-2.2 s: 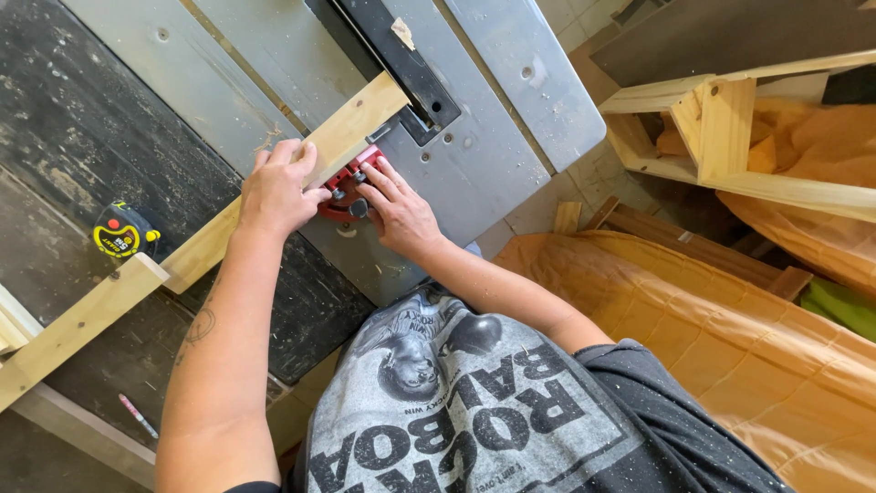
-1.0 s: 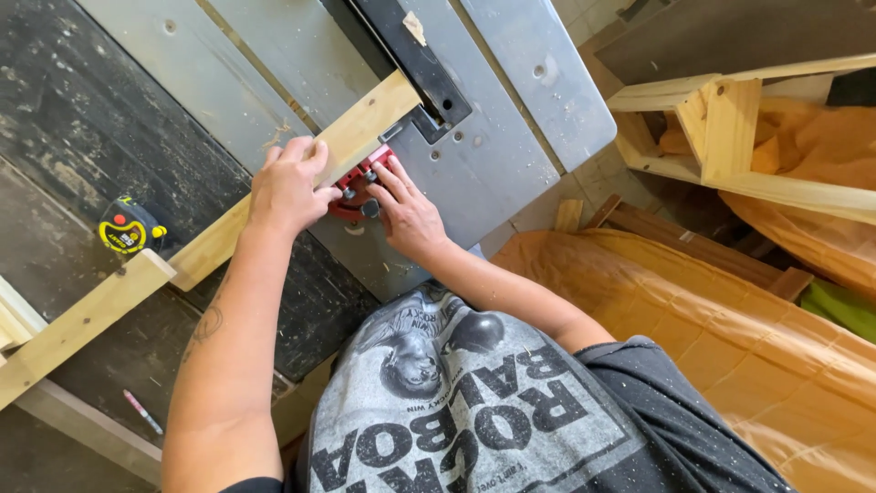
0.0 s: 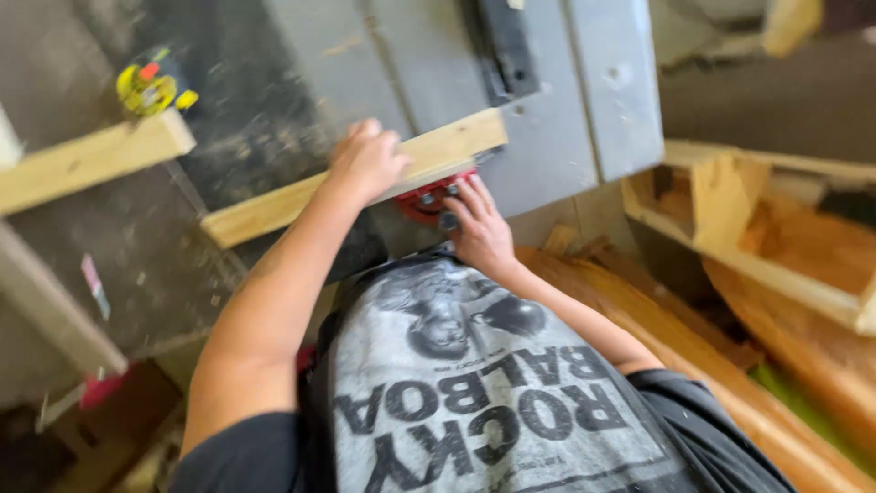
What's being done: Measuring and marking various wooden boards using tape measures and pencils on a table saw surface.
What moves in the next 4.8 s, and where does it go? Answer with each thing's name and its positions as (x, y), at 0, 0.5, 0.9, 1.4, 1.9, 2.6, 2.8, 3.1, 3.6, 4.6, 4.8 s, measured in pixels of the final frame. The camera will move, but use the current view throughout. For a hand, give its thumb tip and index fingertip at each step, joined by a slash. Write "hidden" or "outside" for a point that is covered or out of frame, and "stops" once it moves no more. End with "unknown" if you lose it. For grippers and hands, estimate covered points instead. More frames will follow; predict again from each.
pine board: (356, 178) (298, 113) (180, 312) (263, 271) stops
red miter gauge: (435, 196) (433, 198) (418, 203) stops
yellow and black tape measure: (151, 86) (151, 86) (151, 86) (154, 81) (118, 313) (179, 339) (186, 336) (172, 338) (167, 343) (255, 301) (250, 301)
pink and white pen: (94, 285) (94, 285) (94, 285) (94, 285) (94, 285) (79, 279) (75, 277) (66, 274) hidden hidden hidden
left hand: (410, 164)/(393, 145) (267, 153)/(245, 163) (133, 336)/(124, 341) (164, 327)/(178, 339) (120, 270)/(75, 275) (83, 269)/(96, 265) (84, 264)/(94, 263) (78, 288)/(80, 286) (168, 349)/(169, 345) (154, 366)/(153, 352) (175, 355)/(169, 338)
right hand: (447, 226)/(444, 200) (446, 223)/(443, 212) (192, 165)/(177, 134) (126, 89)/(145, 44) (93, 325)/(105, 300) (169, 370)/(167, 336) (179, 365)/(171, 329) (154, 374)/(166, 324) (158, 385)/(151, 315) (223, 294)/(236, 294) (216, 293)/(233, 291)

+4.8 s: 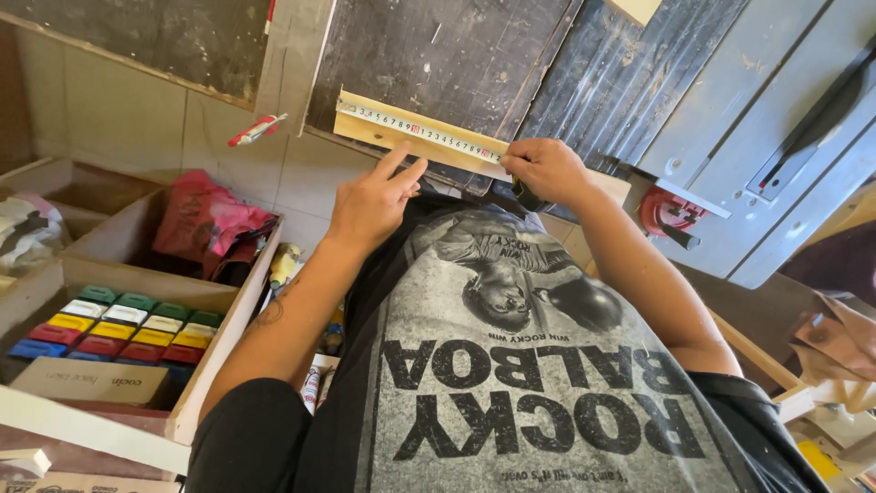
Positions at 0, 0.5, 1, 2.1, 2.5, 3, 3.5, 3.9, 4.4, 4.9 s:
pine board: (482, 155) (482, 155) (482, 155) (482, 155) (482, 155) (482, 155) (482, 155) (465, 162) (577, 195) (732, 211)
yellow and black tape measure: (527, 193) (588, 225) (608, 229) (608, 230) (608, 229) (597, 226) (527, 94) outside stops
pink and white pen: hidden hidden (444, 174) (482, 142) (480, 140) (467, 162) (375, 10) (349, 12) stops
left hand: (409, 183)/(421, 163) (420, 183)/(424, 159) (458, 151)/(466, 172) (510, 147)/(507, 150) (510, 144)/(507, 149) (493, 154)/(493, 154) (397, 32)/(381, 53) (420, 181)/(443, 115) (522, 166)/(559, 132) (729, 208)/(760, 173)
right hand: (502, 161)/(505, 168) (568, 187)/(573, 194) (590, 187)/(591, 193) (595, 186)/(592, 195) (594, 186)/(590, 193) (560, 191)/(553, 193) (512, 36)/(505, 58) (516, 109)/(544, 66) (678, 248)/(704, 208) (793, 262)/(826, 237)

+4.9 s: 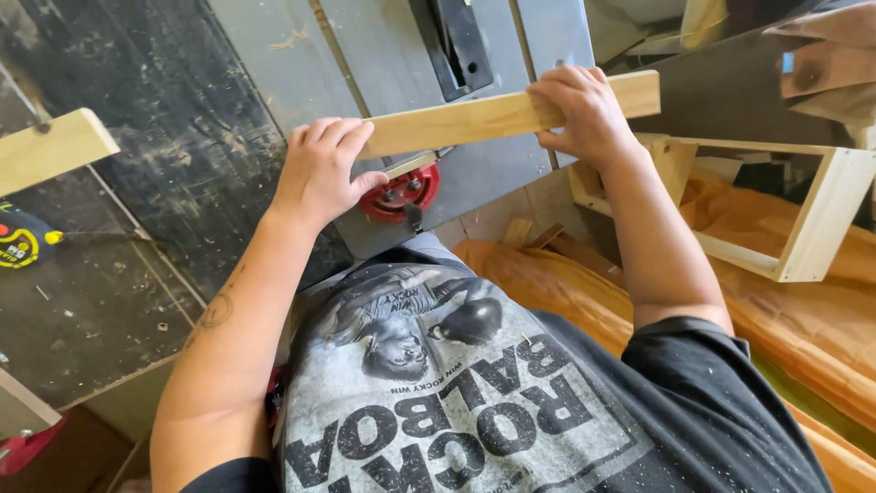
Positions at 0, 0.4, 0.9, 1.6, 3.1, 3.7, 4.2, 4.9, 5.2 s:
pine board: (479, 119) (465, 120) (463, 106) (459, 77) (456, 58) (449, 50) (446, 41) (366, 45) (365, 48)
red miter gauge: (400, 190) (400, 190) (401, 186) (387, 158) (380, 143) (377, 137) (375, 129) (367, 109) (370, 99)
left hand: (382, 178)/(367, 129) (397, 196)/(382, 124) (400, 173)/(390, 114) (387, 145)/(382, 87) (388, 117)/(376, 67) (381, 110)/(368, 57) (379, 100)/(366, 47) (375, 79)/(355, 19) (372, 81)/(354, 17)
right hand: (542, 133)/(530, 91) (484, 170)/(483, 139) (416, 207)/(420, 167) (395, 186)/(407, 142) (390, 177)/(400, 126) (378, 172)/(396, 119) (376, 166)/(393, 111) (374, 143)/(387, 93) (436, 130)/(430, 123)

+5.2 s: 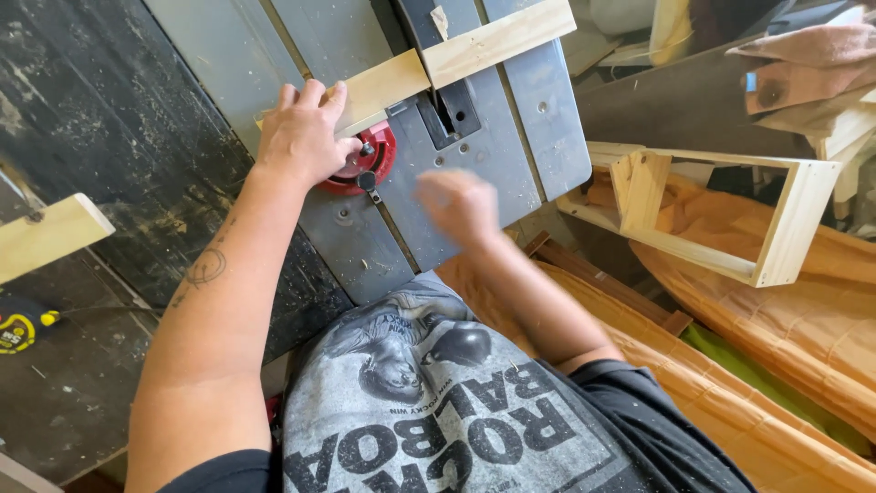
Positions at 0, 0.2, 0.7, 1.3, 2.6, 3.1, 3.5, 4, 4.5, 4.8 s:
pine board: (349, 101) (351, 128) (338, 176) (340, 164) outside stops
short pine offcut: (498, 41) (498, 41) (543, 37) (502, 173) (164, 387) (182, 401) (176, 361) (176, 344) (172, 337) (173, 329)
red miter gauge: (360, 160) (367, 179) (365, 214) stops
left hand: (361, 144)/(340, 85) (365, 180)/(337, 109) (303, 208)/(298, 183) (291, 218)/(283, 175) outside (184, 415)/(154, 375) (212, 380)/(157, 377) (214, 365)/(155, 375) (207, 366)/(147, 373) (213, 362)/(150, 369)
right hand: (425, 184)/(419, 177) (514, 87)/(514, 52) (569, 78)/(586, 34) (495, 224)/(509, 180) (243, 403)/(236, 357) unknown

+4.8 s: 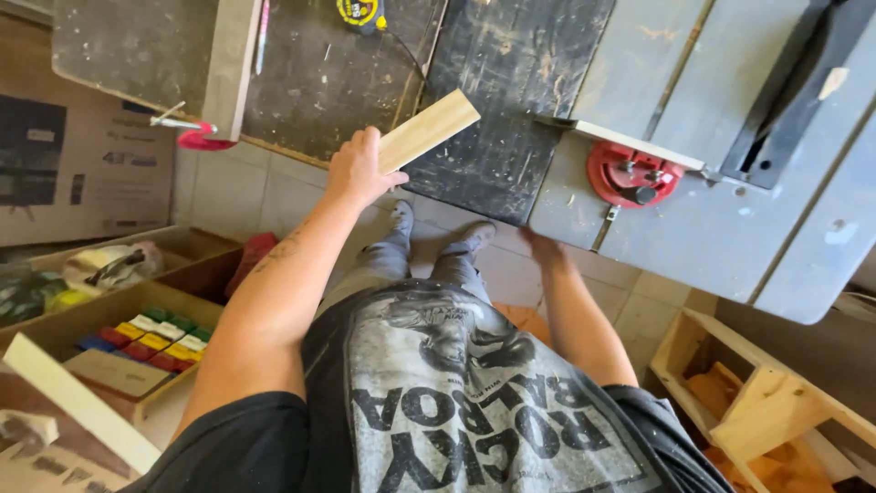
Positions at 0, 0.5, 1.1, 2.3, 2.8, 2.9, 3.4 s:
short pine offcut: (420, 136) (378, 128) outside outside stops
left hand: (407, 183)/(378, 146) (365, 138)/(397, 168) (150, 58)/(113, 51) outside outside outside outside
right hand: (516, 229)/(515, 220) (435, 240)/(431, 230) (329, 167)/(333, 162) outside outside outside outside

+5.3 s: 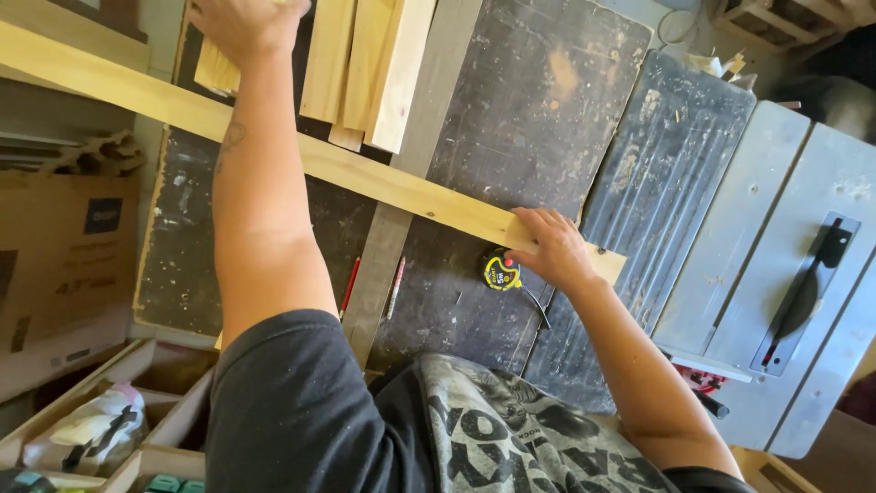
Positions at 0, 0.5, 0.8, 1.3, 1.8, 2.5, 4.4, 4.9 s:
yellow and black tape measure: (502, 271) (502, 271) (502, 271) (502, 271) (502, 271) (502, 271) (497, 277) (489, 297)
stack of short pine boards: (367, 68) (367, 68) (371, 86) (375, 89) (369, 88) (374, 89) hidden hidden
right hand: (510, 255)/(515, 212) (516, 266)/(521, 225) (484, 245)/(496, 202) (384, 159)/(402, 92) (384, 127)/(407, 87) (371, 142)/(382, 115) (490, 300)/(498, 279) (478, 322)/(497, 281)

